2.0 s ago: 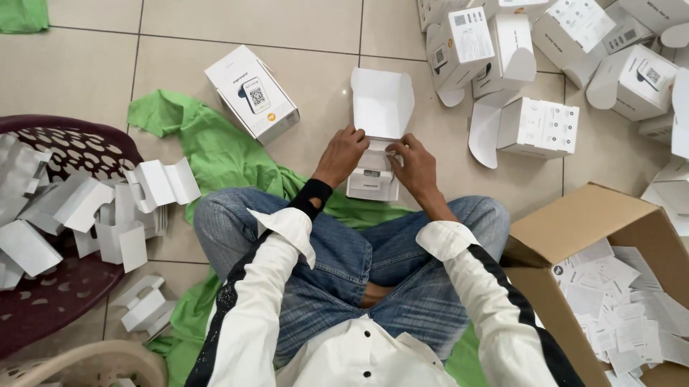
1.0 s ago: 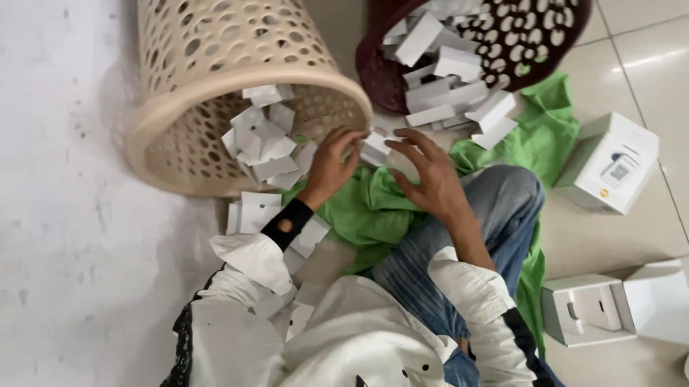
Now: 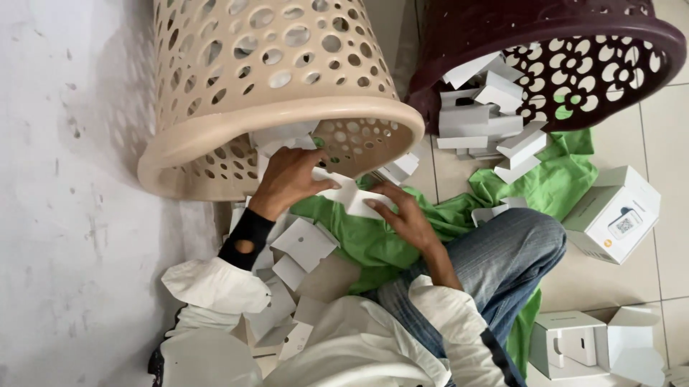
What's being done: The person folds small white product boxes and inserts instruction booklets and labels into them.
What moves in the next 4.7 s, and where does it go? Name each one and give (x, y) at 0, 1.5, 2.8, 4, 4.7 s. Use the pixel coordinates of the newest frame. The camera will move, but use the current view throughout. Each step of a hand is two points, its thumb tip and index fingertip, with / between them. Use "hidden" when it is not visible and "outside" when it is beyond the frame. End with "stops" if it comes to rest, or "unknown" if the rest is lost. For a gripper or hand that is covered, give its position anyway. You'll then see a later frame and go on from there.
white product box: (579, 344) (579, 344) (610, 371) outside outside
white cardboard insert with hole: (350, 193) outside outside outside hidden
left hand: (336, 185)/(327, 160) (650, 381)/outside (627, 366)/(683, 375) outside outside/(688, 356)
right hand: (370, 204)/(368, 195) outside outside outside outside

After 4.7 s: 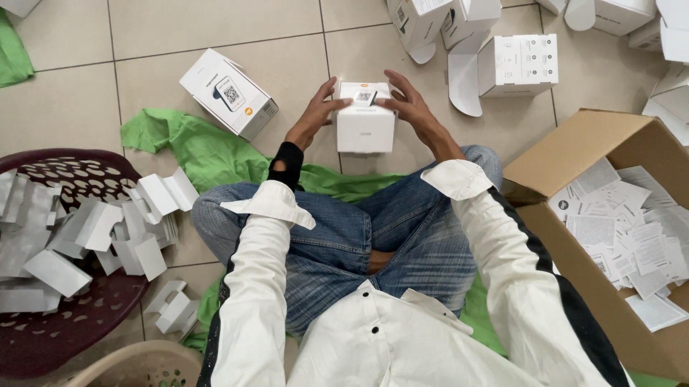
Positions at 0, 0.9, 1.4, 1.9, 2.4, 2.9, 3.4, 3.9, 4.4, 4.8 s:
white product box: (365, 117) (361, 131) (360, 108) outside hidden hidden hidden hidden hidden hidden
white product box: (227, 94) (227, 94) (227, 94) (227, 95) (308, 96) (349, 96) (361, 126) (362, 125) (362, 119) (355, 123)
left hand: (349, 101)/(332, 81) (356, 164)/(332, 122) (345, 147)/(341, 105) (263, 110)/(216, 73) (298, 117)/(282, 99) (328, 121)/(290, 118) (358, 155)/(331, 124) (366, 187)/(368, 132) (334, 62)/(333, 29) (353, 160)/(334, 135)
right hand: (379, 103)/(387, 72) (380, 165)/(390, 114) (386, 139)/(377, 107) (298, 105)/(264, 71) (320, 111)/(330, 105) (385, 75)/(388, 57) (384, 134)/(391, 143) (399, 125)/(392, 121) (395, 134)/(390, 126) (385, 156)/(387, 129)

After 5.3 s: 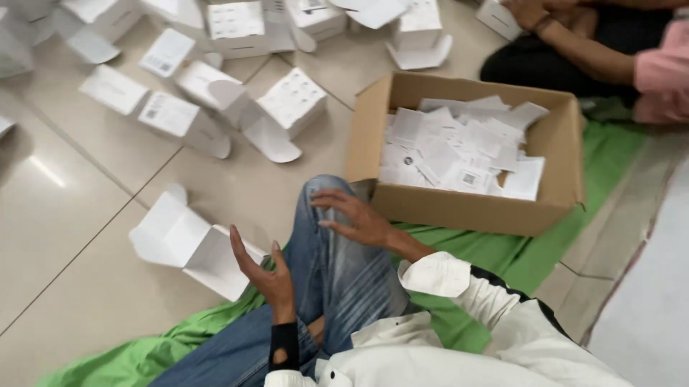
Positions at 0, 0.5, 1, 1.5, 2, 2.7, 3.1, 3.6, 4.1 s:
white QR code booklet: hidden hidden (477, 169) (472, 180) (469, 154) (483, 142) (464, 154) (471, 150) (475, 139)
white QR code booklet: hidden hidden (486, 100) (486, 100) (486, 100) (486, 100) (469, 100) (468, 101) (506, 85)
left hand: (275, 244)/(232, 230) (412, 152)/(415, 120) (411, 168)/(406, 129) (409, 149)/(407, 144) (426, 153)/(424, 149) (427, 159)/(439, 147) (429, 165)/(421, 159) (430, 181)/(423, 160) (447, 131)/(448, 134)
right hand: (324, 228)/(312, 206) (448, 155)/(445, 130) (476, 133)/(483, 112) (470, 179)/(472, 171) (472, 161)/(474, 160) (492, 137)/(487, 144) (472, 152)/(470, 156) (476, 150)/(474, 153) (484, 148)/(480, 144)

